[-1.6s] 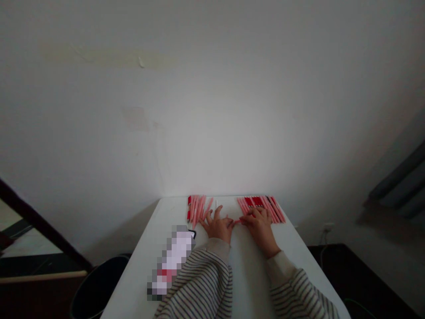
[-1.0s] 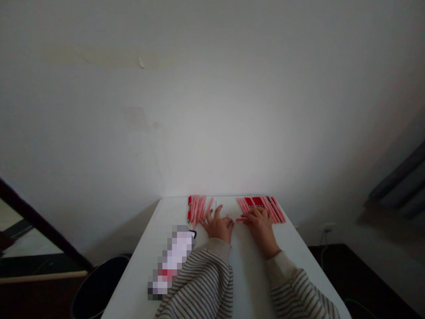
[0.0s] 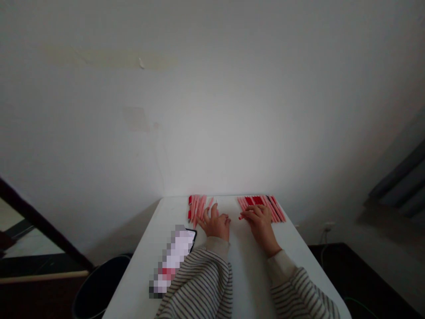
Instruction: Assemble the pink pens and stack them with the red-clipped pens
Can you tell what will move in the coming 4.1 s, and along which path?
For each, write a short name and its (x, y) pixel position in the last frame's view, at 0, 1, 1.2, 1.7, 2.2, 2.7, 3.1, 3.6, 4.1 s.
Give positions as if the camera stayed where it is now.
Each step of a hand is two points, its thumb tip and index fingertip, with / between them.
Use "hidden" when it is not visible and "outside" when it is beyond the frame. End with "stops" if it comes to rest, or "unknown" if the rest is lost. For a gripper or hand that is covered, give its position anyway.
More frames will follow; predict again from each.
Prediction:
plain pink pen tube: hidden (218, 213) (218, 214) (219, 212) (228, 215) (228, 215) (225, 214) (221, 212) (219, 215)
white pen refill: (217, 204) (217, 204) (218, 205) (221, 206) (235, 213) (237, 214) (239, 213) (246, 213) (248, 215)
left hand: (228, 221)/(228, 218) (218, 217)/(216, 216) (218, 216)/(215, 216) (217, 215)/(216, 216) (225, 216)/(225, 215) (224, 215)/(224, 214) (221, 214)/(221, 213) (217, 214)/(216, 215) (218, 217)/(215, 217)
right hand: (245, 216)/(242, 213) (242, 221)/(236, 221) (242, 221)/(237, 221) (245, 219)/(240, 216) (246, 216)/(243, 209) (248, 216)/(246, 214) stops

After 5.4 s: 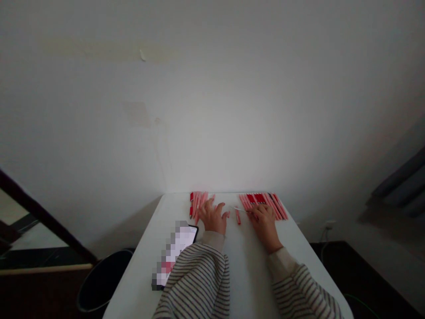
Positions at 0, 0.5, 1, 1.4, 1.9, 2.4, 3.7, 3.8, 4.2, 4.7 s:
plain pink pen tube: hidden (223, 214) hidden hidden hidden hidden hidden hidden hidden (214, 211)
white pen refill: (241, 209) (236, 212) (238, 210) (239, 210) (239, 210) (239, 210) (235, 214) (234, 213) (221, 206) (222, 207)
left hand: (226, 213)/(223, 205) (225, 213)/(226, 211) (218, 211)/(220, 213) (218, 212)/(219, 214) (218, 213)/(218, 214) (218, 213)/(218, 214) (228, 217)/(228, 214) (227, 216)/(226, 214) (219, 214)/(219, 213) (221, 218)/(219, 214)

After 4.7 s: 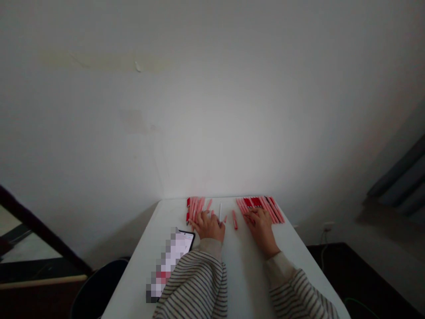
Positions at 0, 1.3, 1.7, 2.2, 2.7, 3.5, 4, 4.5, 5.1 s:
left hand: (220, 223)/(218, 219) (219, 233)/(209, 222) (219, 233)/(209, 223) (219, 233)/(209, 223) (219, 232)/(210, 222) (218, 231)/(212, 220) (226, 222)/(224, 219) (225, 222)/(225, 221) (226, 223)/(227, 221)
right hand: (247, 217)/(245, 214) (243, 223)/(240, 218) (231, 222)/(226, 220) (233, 223)/(227, 218) (234, 224)/(228, 218) (232, 222)/(229, 223) (244, 217)/(240, 214) (240, 219)/(237, 217) (239, 219)/(236, 217)

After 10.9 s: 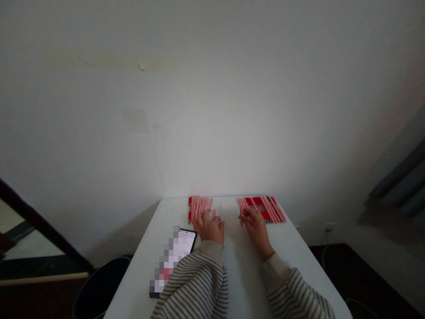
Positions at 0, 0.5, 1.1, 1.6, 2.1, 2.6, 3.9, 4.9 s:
pink pen section with red clip: (242, 217) (241, 218) (240, 217) (240, 217) (238, 221) (236, 224) stops

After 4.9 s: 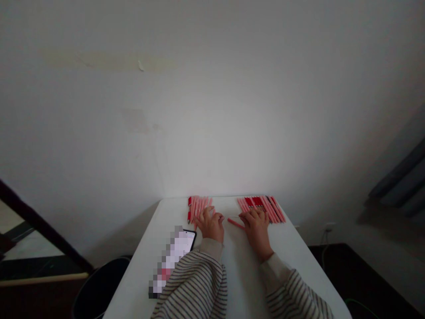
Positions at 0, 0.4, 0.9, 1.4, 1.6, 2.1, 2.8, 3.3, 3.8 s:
plain pink pen tube: hidden hidden hidden hidden hidden (215, 214) (221, 216) (222, 217) (227, 218)
white pen refill: (226, 216) (231, 217) (232, 219) (233, 219) (233, 218) (236, 216) hidden hidden hidden
left hand: (221, 218)/(222, 218) (221, 219)/(223, 218) (223, 219)/(225, 219) (224, 218)/(225, 218) (223, 217)/(224, 215) (214, 214)/(210, 215) (216, 216)/(217, 216) (217, 217)/(219, 216) (221, 217)/(223, 217)

